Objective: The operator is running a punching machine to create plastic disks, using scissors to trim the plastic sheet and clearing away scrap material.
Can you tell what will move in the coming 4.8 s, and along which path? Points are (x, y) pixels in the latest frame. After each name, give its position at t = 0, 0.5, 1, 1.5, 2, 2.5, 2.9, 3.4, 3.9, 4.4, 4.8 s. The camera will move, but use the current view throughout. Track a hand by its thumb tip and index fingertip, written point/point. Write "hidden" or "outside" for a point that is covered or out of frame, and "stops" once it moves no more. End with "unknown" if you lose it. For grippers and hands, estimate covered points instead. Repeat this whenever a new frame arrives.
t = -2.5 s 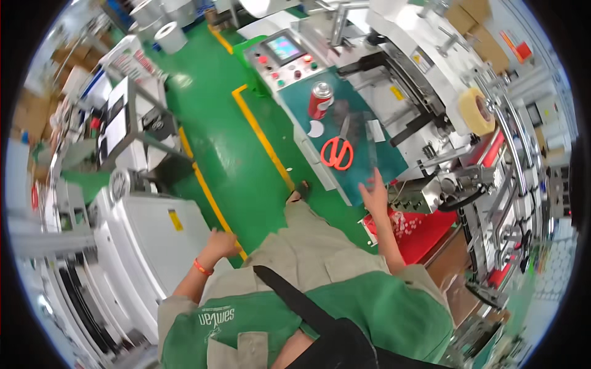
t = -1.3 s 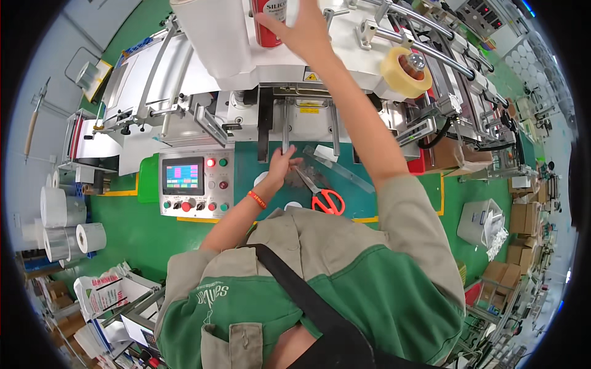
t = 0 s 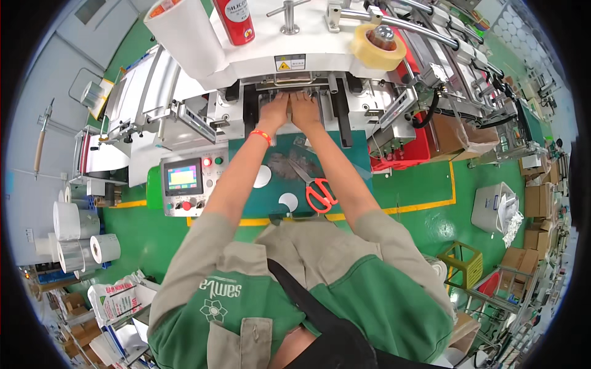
orange-handled scissors: (312, 185) (312, 185) (314, 186) (356, 203) (368, 151) (336, 109) (330, 102) (339, 115) (348, 192) (336, 182) (336, 182)
sliding metal plate with handle: (291, 89) (299, 116) (299, 121) stops
small piece of clear tape: hidden hidden hidden hidden (326, 69) (321, 62) (318, 61) (321, 70) (259, 146) (303, 176) (315, 165)
left hand: (287, 107)/(287, 94) (292, 166)/(292, 153) (292, 121)/(293, 105) (300, 71)/(292, 58) (327, 76)/(319, 70) (317, 61)/(311, 62) (315, 60)/(312, 63) (318, 69)/(312, 72) (257, 145)/(255, 148) (293, 176)/(294, 171) (284, 154)/(280, 133)
right hand: (293, 109)/(292, 97) (298, 156)/(301, 151) (323, 203)/(328, 189) (364, 219)/(364, 202) (375, 162)/(362, 159) (346, 119)/(325, 118) (336, 113)/(319, 109) (338, 129)/(331, 116) (355, 202)/(355, 188) (310, 183)/(311, 176) (320, 166)/(323, 166)

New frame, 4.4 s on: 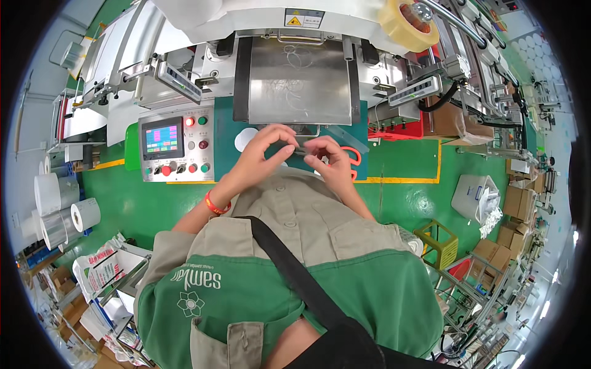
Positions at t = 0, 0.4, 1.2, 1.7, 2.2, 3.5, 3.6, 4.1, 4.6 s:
small piece of clear tape: (301, 149) (315, 137) (333, 117) (336, 111) (337, 108) hidden hidden hidden hidden
left hand: (292, 150)/(292, 143) (282, 121)/(279, 96) (275, 106)/(280, 80) (281, 130)/(292, 107) (274, 122)/(283, 97) (248, 42)/(268, 31) (249, 41)/(266, 29) (252, 35)/(270, 23) (211, 99)/(232, 81)
right hand: (307, 156)/(309, 149) (320, 139)/(323, 139) (337, 118)/(336, 117) (343, 107)/(338, 113) (346, 102)/(340, 110) (331, 103)/(329, 107) (330, 103)/(328, 108) (330, 102)/(328, 107) (334, 106)/(330, 110)

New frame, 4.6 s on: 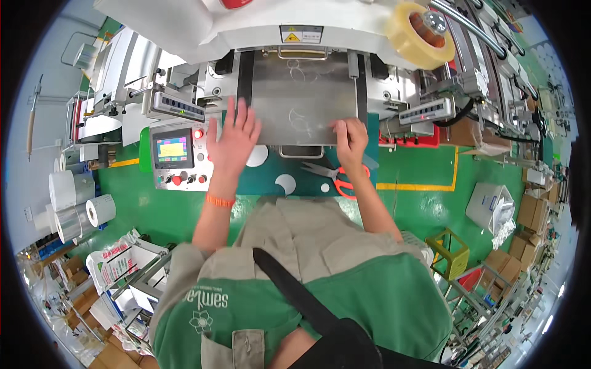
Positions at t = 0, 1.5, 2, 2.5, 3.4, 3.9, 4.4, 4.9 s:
white plastic disk: (257, 155) (256, 144) (291, 159) (318, 119) (308, 109) (326, 114) (299, 102) (305, 84)
left hand: (212, 118)/(232, 99) (243, 220)/(243, 219) (229, 185)/(228, 184) (241, 151)/(239, 146) (244, 144)/(243, 139) stops
right hand: (338, 123)/(335, 126) (257, 151)/(264, 133) (297, 158)/(298, 144) (316, 144)/(316, 123) (308, 135)/(309, 113) (335, 140)/(336, 123) (300, 131)/(301, 109) (303, 112)/(306, 92)

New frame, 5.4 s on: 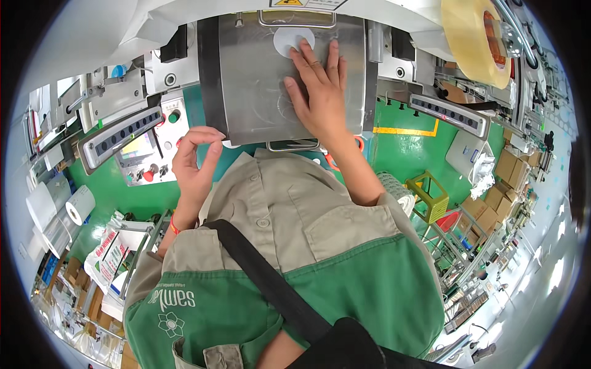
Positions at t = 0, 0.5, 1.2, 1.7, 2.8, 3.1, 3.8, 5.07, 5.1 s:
white plastic disk: (294, 40) (273, 55) (278, 51) (277, 52) (331, 100) (332, 118) (299, 151) stops
right hand: (289, 81)/(295, 53) (280, 92)/(277, 67) (281, 89)/(281, 64) (281, 92)/(282, 66) (333, 132)/(333, 114) (334, 141)/(335, 128) (280, 185)/(283, 167) (269, 88)/(264, 64) (271, 94)/(265, 69)

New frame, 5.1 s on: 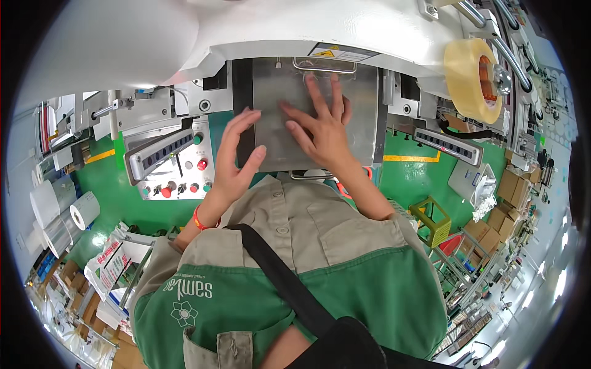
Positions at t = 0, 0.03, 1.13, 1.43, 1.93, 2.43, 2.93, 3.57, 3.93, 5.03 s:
sliding metal plate with handle: (314, 116) (314, 116) (314, 116) (314, 116) (314, 116) (314, 116) (314, 116) (314, 116) (314, 116) (312, 83)
left hand: (264, 150)/(261, 119) (262, 150)/(259, 120) (275, 177)/(278, 145) (264, 165)/(255, 129) (249, 154)/(256, 141) (273, 119)/(277, 96) (283, 104)/(292, 80) (280, 121)/(291, 98) (281, 117)/(275, 96) (298, 110)/(301, 133)
right hand: (293, 122)/(290, 100) (295, 127)/(291, 105) (300, 164)/(304, 161) (312, 115)/(314, 112) (306, 97)/(306, 96) (294, 94)/(293, 96) (329, 121)/(328, 124) (311, 193)/(309, 194) (311, 170)/(303, 175) (316, 112)/(305, 129)

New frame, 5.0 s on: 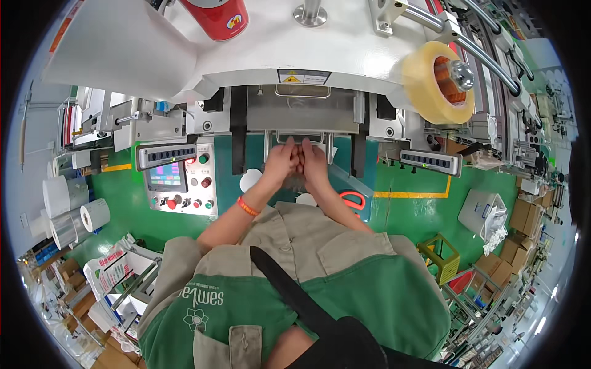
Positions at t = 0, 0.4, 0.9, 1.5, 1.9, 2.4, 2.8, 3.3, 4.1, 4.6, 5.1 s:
red silicone spray can: (216, 16) (216, 16) (216, 16) (216, 16) (216, 16) (216, 16) (216, 16) outside (308, 131) (288, 138) (325, 138)
sliding metal plate with handle: (301, 111) (300, 93) stops
left hand: (291, 136)/(292, 157) (291, 96)/(295, 112) (289, 91)/(295, 111) (259, 134)/(273, 136) (267, 134)/(269, 134) (265, 132)/(271, 134) (273, 150)/(281, 153) (243, 201)/(235, 176) (249, 197)/(251, 167) (237, 204)/(245, 186) (236, 205)/(244, 191)
right hand: (307, 138)/(297, 154) (306, 98)/(296, 110) (311, 93)/(300, 108) (332, 135)/(314, 137) (327, 134)/(318, 135) (336, 131)/(322, 130) (295, 149)/(284, 147) (168, 26)/outside (321, 117)/(351, 112) (293, 117)/(321, 108) (339, 122)/(367, 126)

